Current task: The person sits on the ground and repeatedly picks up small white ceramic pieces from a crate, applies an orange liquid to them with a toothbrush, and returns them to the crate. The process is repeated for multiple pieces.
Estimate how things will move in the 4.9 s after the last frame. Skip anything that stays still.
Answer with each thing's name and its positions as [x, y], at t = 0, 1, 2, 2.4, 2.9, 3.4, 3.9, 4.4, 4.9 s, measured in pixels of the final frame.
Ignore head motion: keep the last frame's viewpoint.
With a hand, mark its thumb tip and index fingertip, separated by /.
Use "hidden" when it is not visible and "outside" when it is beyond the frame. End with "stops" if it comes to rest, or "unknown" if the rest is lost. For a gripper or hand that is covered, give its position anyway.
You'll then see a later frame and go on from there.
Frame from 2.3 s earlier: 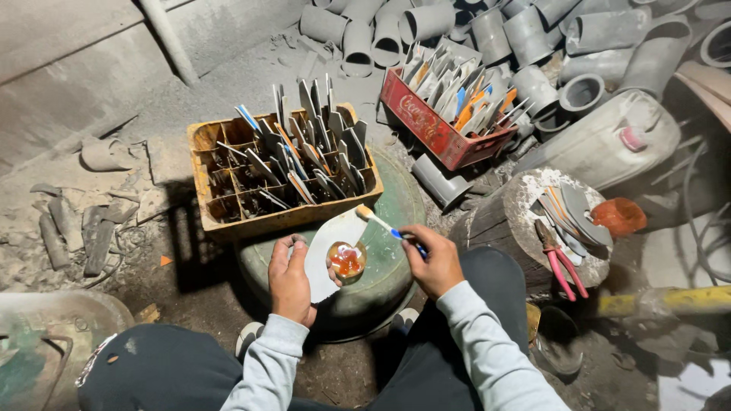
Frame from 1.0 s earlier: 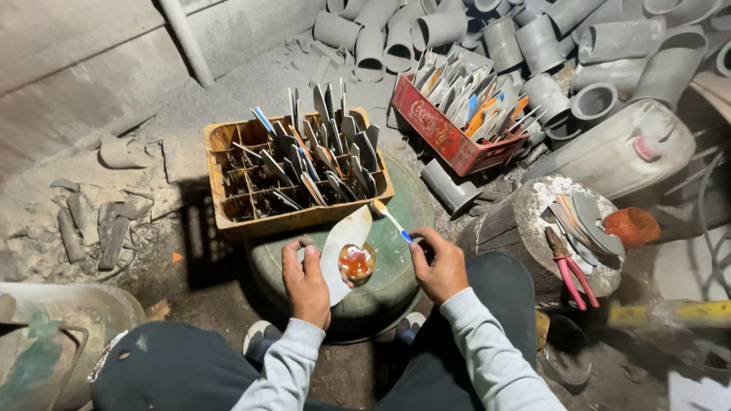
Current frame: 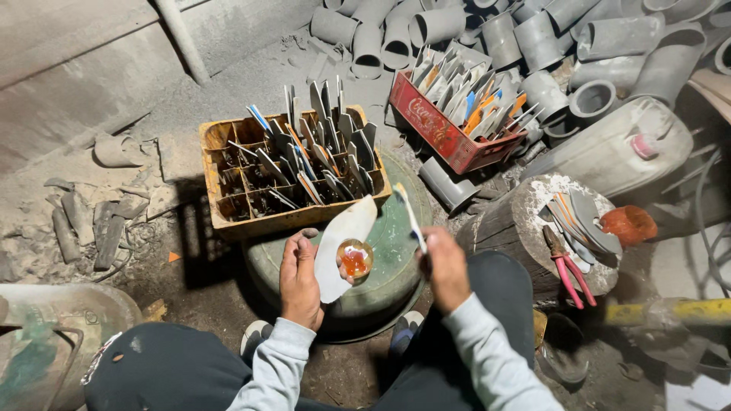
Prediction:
blue and white toothbrush: [415, 224] [401, 240] [374, 257] [387, 271] [393, 264] [402, 245] [424, 211] [416, 241] [410, 241]
curved white flat piece: [332, 242] [379, 296] [339, 241] [339, 238] [346, 244] [354, 251] [373, 261] [371, 262] [376, 267]
left hand: [301, 241]/[314, 235] [315, 304]/[357, 271] [307, 277]/[313, 241] [309, 273]/[314, 238] [320, 281]/[323, 249] [326, 285]/[333, 250] [328, 292]/[345, 256] [328, 293]/[346, 257] [328, 298]/[348, 263]
right hand: [430, 238]/[413, 240] [407, 259]/[422, 271] [385, 260]/[377, 248] [407, 282]/[403, 269] [414, 276]/[411, 262] [416, 272]/[406, 254] [446, 233]/[436, 218] [443, 263]/[429, 247] [432, 254]/[424, 242]

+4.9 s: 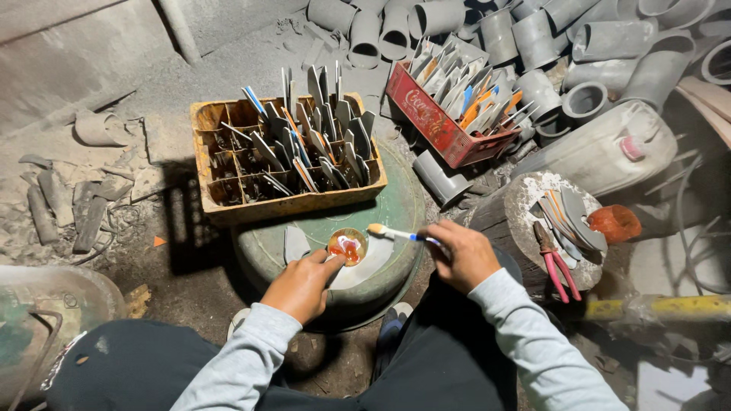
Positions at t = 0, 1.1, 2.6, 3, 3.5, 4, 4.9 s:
blue and white toothbrush: [407, 236] [407, 241] [409, 222] [414, 176] [391, 201] [385, 197] [380, 207]
curved white flat piece: [371, 261] [372, 265] [358, 251] [314, 207] [271, 179] [267, 187] [269, 185]
left hand: [321, 292]/[343, 257] [324, 295]/[345, 260] [327, 288]/[337, 247] [270, 246]/[287, 198] [235, 159]/[235, 156] [249, 173]/[255, 162] [266, 161]/[264, 149]
right hand: [428, 250]/[420, 237] [433, 249]/[425, 236] [440, 240]/[429, 223] [425, 193]/[422, 187] [402, 208]/[400, 204] [399, 205]/[395, 201] [393, 214]/[390, 209]

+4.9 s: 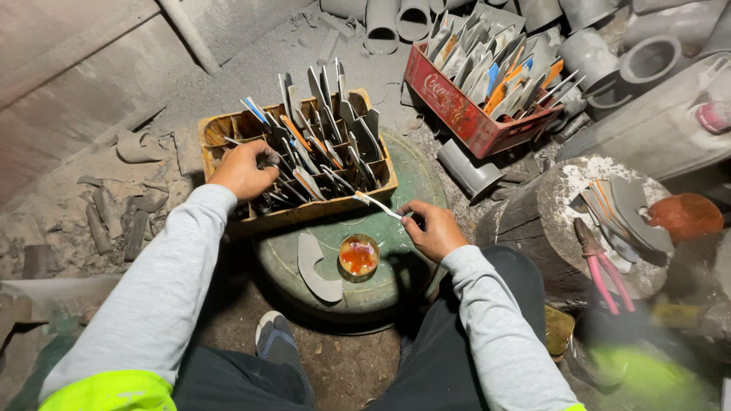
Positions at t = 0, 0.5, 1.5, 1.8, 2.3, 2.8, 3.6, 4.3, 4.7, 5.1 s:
blue and white toothbrush: [391, 212] [388, 221] [375, 252] [370, 249] [375, 251] [375, 253] [395, 270] [383, 286] [403, 263] [405, 284]
curved white flat piece: [310, 274] [310, 274] [305, 260] [306, 257] [298, 255] [284, 234] [296, 247] [344, 278] stops
left hand: [273, 171]/[272, 159] [261, 185]/[279, 154] [318, 270]/[290, 269] [312, 270]/[296, 269] [286, 250]/[298, 250] [287, 259]/[296, 262] [287, 258]/[300, 254] [325, 293]/[333, 288] stops
right hand: [404, 219]/[402, 213] [400, 226]/[397, 220] [389, 257]/[378, 240] [386, 255]/[371, 242] [385, 259]/[381, 243] [388, 258]/[382, 245] [414, 282]/[409, 258] [420, 300]/[401, 283] [438, 284]/[417, 266] [441, 297]/[428, 280]

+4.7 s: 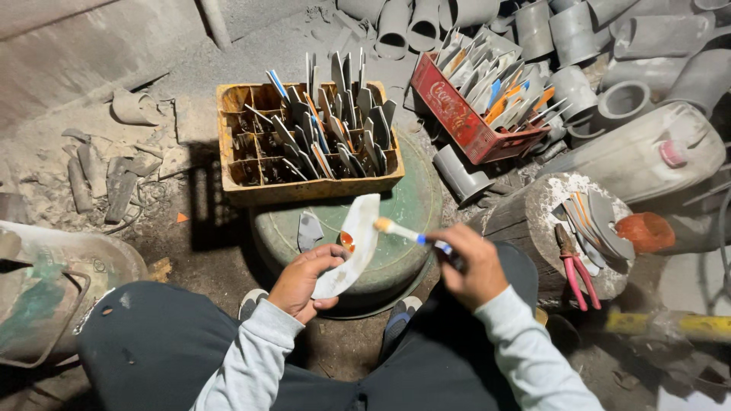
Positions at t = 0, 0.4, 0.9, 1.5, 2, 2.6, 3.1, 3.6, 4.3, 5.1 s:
blue and white toothbrush: [415, 236] [417, 254] [431, 220] [413, 234] [439, 214] [444, 209] [409, 261] [410, 253] [442, 235] [373, 238]
curved white flat piece: [361, 245] [363, 243] [371, 254] [373, 262] [379, 262] [379, 264] [370, 245] [357, 230] [374, 294] [324, 231]
left hand: [336, 260]/[344, 257] [335, 259]/[343, 253] [342, 268]/[355, 264] [345, 268]/[362, 269] [346, 270]/[362, 271] [343, 272]/[359, 277] [342, 260]/[356, 263] [351, 251]/[370, 239] [339, 258]/[393, 292] [325, 261]/[312, 239]
right hand: [444, 258]/[428, 239] [449, 268]/[440, 251] [454, 246]/[445, 228] [432, 257]/[422, 240] [451, 234]/[445, 216] [464, 225]/[457, 209] [441, 280]/[424, 258] [399, 275]/[389, 281] [447, 260]/[436, 266] [391, 246]/[376, 231]

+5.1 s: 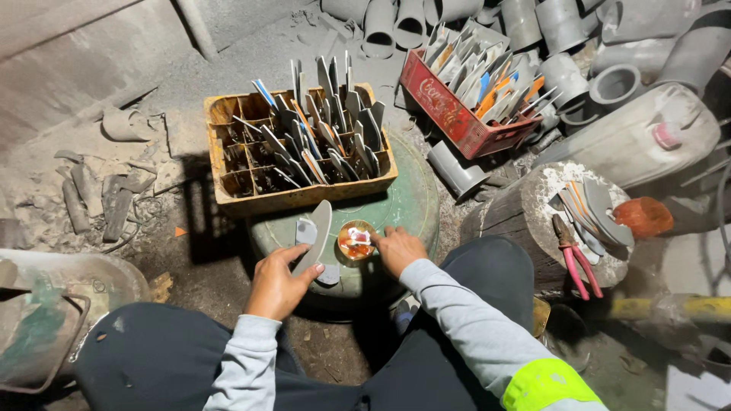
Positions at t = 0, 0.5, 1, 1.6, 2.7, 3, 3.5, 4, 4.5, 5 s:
blue and white toothbrush: [370, 241] [393, 262] [402, 219] [399, 223] [396, 231] [395, 230] [408, 217] [403, 221] [416, 212] [405, 220]
curved white flat piece: [319, 237] [316, 232] [346, 246] [350, 251] [344, 247] [345, 249] [352, 255] [333, 245] [266, 214] [200, 111]
left hand: [320, 268]/[307, 246] [319, 251]/[322, 237] [333, 256]/[361, 254] [342, 267]/[365, 257] [332, 261]/[362, 256] [333, 264]/[363, 259] [344, 274]/[367, 263] [323, 267]/[353, 254] [272, 251]/[277, 226] [186, 149]/[182, 119]
right hand: [388, 248]/[372, 234] [407, 261]/[405, 248] [411, 236]/[407, 225] [412, 238]/[408, 227] [417, 247]/[408, 232] [422, 236]/[417, 223] [417, 231]/[413, 218] [415, 235]/[414, 225] [430, 224]/[423, 220] [419, 231]/[415, 226]

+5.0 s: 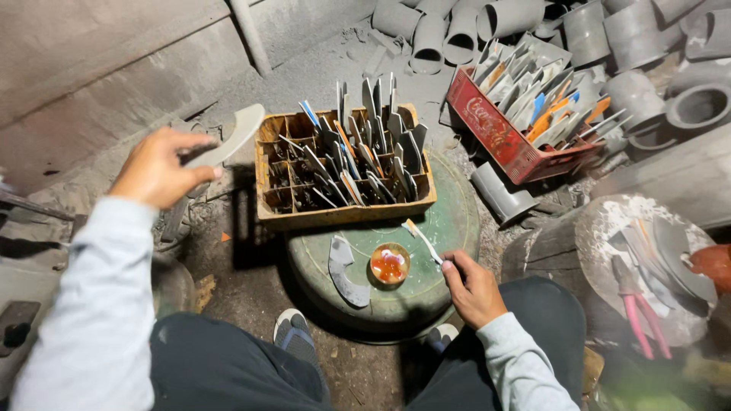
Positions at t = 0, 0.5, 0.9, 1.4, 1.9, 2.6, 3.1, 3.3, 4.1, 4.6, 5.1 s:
blue and white toothbrush: [432, 251] [420, 253] [417, 257] [420, 254] [421, 243] [397, 263] [404, 263] [409, 265] [424, 249] [430, 251] [404, 263]
curved white flat piece: [232, 142] [270, 122] [280, 126] [291, 130] [269, 112] stops
curved grey patchy flat piece: [340, 276] [340, 276] [340, 276] [340, 276] [340, 276] [331, 261] [329, 259] [324, 254] [303, 282] [325, 270] [315, 270]
left hand: [219, 178]/[216, 149] [253, 123]/[260, 109] [287, 132]/[291, 117] [288, 134]/[289, 119] [252, 108]/[245, 95] [339, 279]/[312, 268] [338, 275]/[310, 267] [329, 269]/[313, 272] [292, 251]/[308, 259] [298, 254]/[320, 257] [299, 249]/[317, 253]
right hand: [446, 264]/[443, 258] [429, 264]/[431, 261] [427, 267]/[426, 263] [429, 263]/[429, 261] [437, 255]/[432, 252] [409, 273]/[399, 257] [417, 268]/[418, 267] [424, 262]/[430, 260] [439, 256]/[433, 257] [445, 266]/[439, 261] [417, 270]/[407, 254]

